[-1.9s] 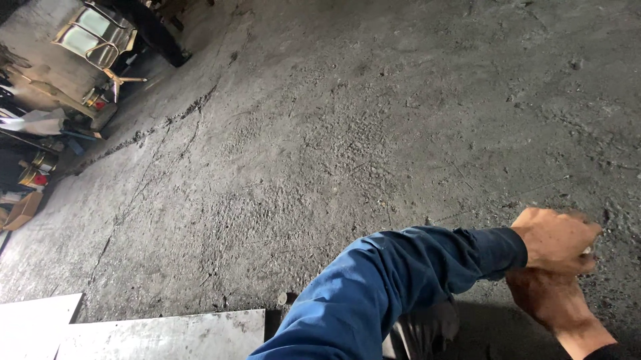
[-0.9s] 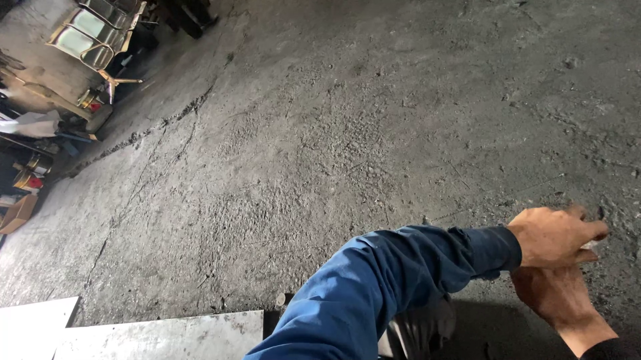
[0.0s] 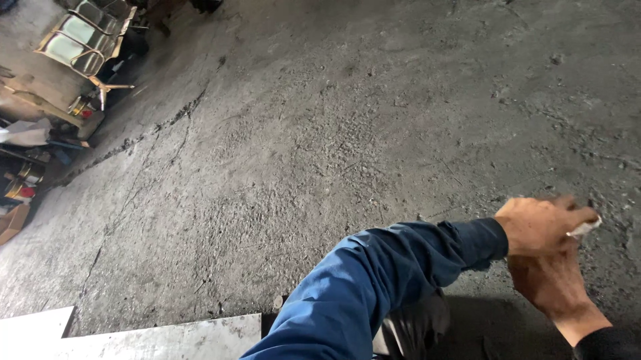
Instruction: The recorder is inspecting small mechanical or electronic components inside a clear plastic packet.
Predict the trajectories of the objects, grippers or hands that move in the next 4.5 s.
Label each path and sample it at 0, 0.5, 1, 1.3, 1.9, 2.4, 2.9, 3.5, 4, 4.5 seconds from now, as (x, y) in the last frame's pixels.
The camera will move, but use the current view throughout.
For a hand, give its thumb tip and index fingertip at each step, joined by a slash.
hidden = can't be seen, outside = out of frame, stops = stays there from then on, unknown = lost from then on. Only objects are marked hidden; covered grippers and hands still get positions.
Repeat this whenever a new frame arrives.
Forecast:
clear ice-like chunks: (584, 228) (550, 200) (544, 203) (541, 203) (536, 204) (533, 198) (539, 196) (541, 203) stops
left hand: (573, 244)/(600, 216) (546, 216)/(560, 189) (543, 215)/(562, 192) (540, 213)/(559, 191) (534, 214)/(553, 192) (526, 201)/(546, 178) (518, 204)/(550, 175) (525, 207)/(554, 180) stops
right hand: (523, 252)/(517, 238) (480, 242)/(474, 223) (481, 241)/(480, 222) (477, 242)/(476, 227) (474, 244)/(476, 229) (483, 241)/(486, 229) (492, 243)/(495, 230) stops

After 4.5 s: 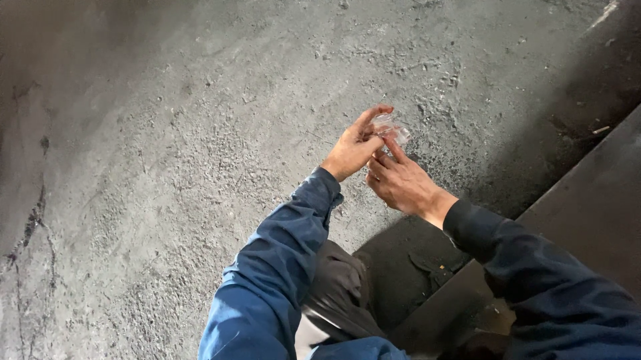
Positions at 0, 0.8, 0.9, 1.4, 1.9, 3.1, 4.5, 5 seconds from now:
clear ice-like chunks: (390, 131) (388, 130) (388, 130) (390, 129) (387, 129) (388, 126) hidden (403, 125)
left hand: (378, 142)/(390, 109) (378, 143)/(389, 110) (378, 143)/(390, 111) (380, 140)/(392, 110) (378, 141)/(392, 112) (385, 120)/(385, 102) (402, 131)/(405, 123) (407, 140)/(406, 114)
right hand: (377, 185)/(373, 174) (377, 183)/(375, 174) (378, 183)/(375, 175) (372, 184)/(372, 179) (369, 185)/(368, 182) (391, 130)/(401, 117) (414, 113)/(414, 131) (412, 119)/(416, 124)

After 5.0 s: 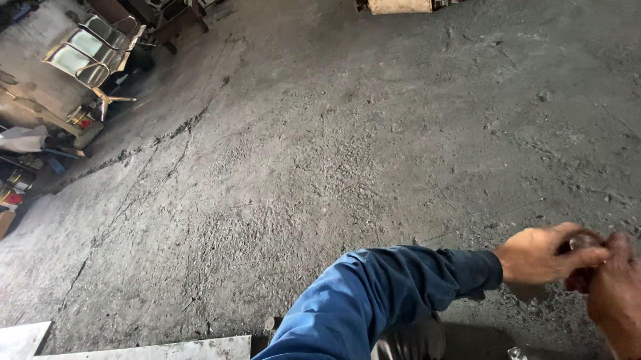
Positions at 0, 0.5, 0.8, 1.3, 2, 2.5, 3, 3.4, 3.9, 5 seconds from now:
clear ice-like chunks: (582, 243) (577, 238) (592, 238) (586, 245) (577, 254) (578, 259) (573, 266) (567, 263) (569, 265) (578, 265)
left hand: (592, 261)/(591, 236) (590, 249)/(586, 236) (602, 256)/(589, 230) (578, 236)/(564, 227) (593, 262)/(580, 252) (594, 277)/(588, 256) (591, 288)/(590, 263) (587, 289)/(583, 262) (589, 291)/(589, 268) (598, 291)/(596, 268)
right hand: (597, 244)/(590, 250) (608, 243)/(583, 252) (602, 240)/(581, 249) (617, 239)/(612, 236) (626, 231)/(607, 230) (623, 232)/(616, 232) (608, 235)/(598, 241) (600, 236)/(596, 241) (603, 236)/(596, 242) (607, 229)/(587, 239)

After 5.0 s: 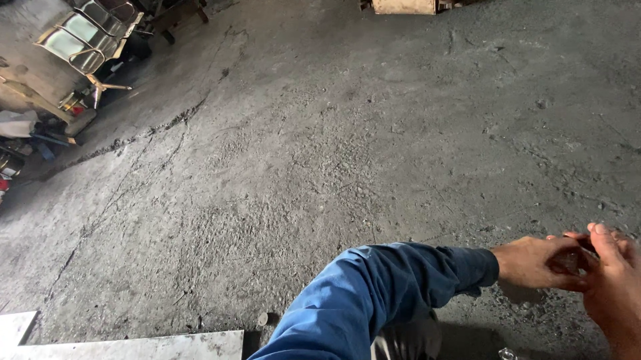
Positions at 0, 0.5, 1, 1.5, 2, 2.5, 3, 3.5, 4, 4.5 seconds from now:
clear ice-like chunks: (568, 261) (563, 258) (574, 254) (584, 251) (594, 248) (592, 252) (622, 235) (639, 241) outside outside
left hand: (586, 286)/(584, 264) (581, 283)/(581, 261) (568, 237)/(556, 239) (614, 248)/(620, 238) (577, 228)/(554, 233) (574, 203)/(558, 223) (545, 208)/(545, 207) (564, 238)/(574, 241) (581, 252)/(589, 254) (590, 254)/(596, 250)
right hand: (599, 227)/(578, 236) (599, 224)/(590, 224) (609, 230)/(594, 232) (582, 245)/(586, 235) (571, 248)/(586, 239) (568, 251)/(575, 253) (609, 236)/(606, 225) outside outside outside

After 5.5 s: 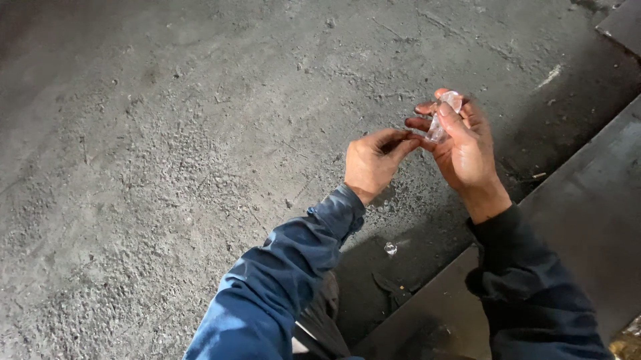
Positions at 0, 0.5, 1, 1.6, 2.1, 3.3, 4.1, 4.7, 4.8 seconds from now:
clear ice-like chunks: (445, 115) (425, 118) (399, 117) (424, 122) (422, 143) (424, 146) (419, 141) stops
left hand: (414, 143)/(407, 135) (420, 148)/(416, 132) (399, 132)/(403, 129) (414, 143)/(411, 123) (420, 153)/(412, 140) (425, 161)/(412, 141) (422, 155)/(412, 133) (422, 156)/(410, 139) (423, 157)/(411, 140)
right hand: (449, 107)/(442, 93) (416, 128)/(417, 102) (461, 103)/(447, 82) (452, 105)/(442, 86) (426, 147)/(422, 134) (436, 125)/(425, 120) (433, 122)/(437, 106) (429, 127)/(432, 107) (429, 127)/(434, 108)

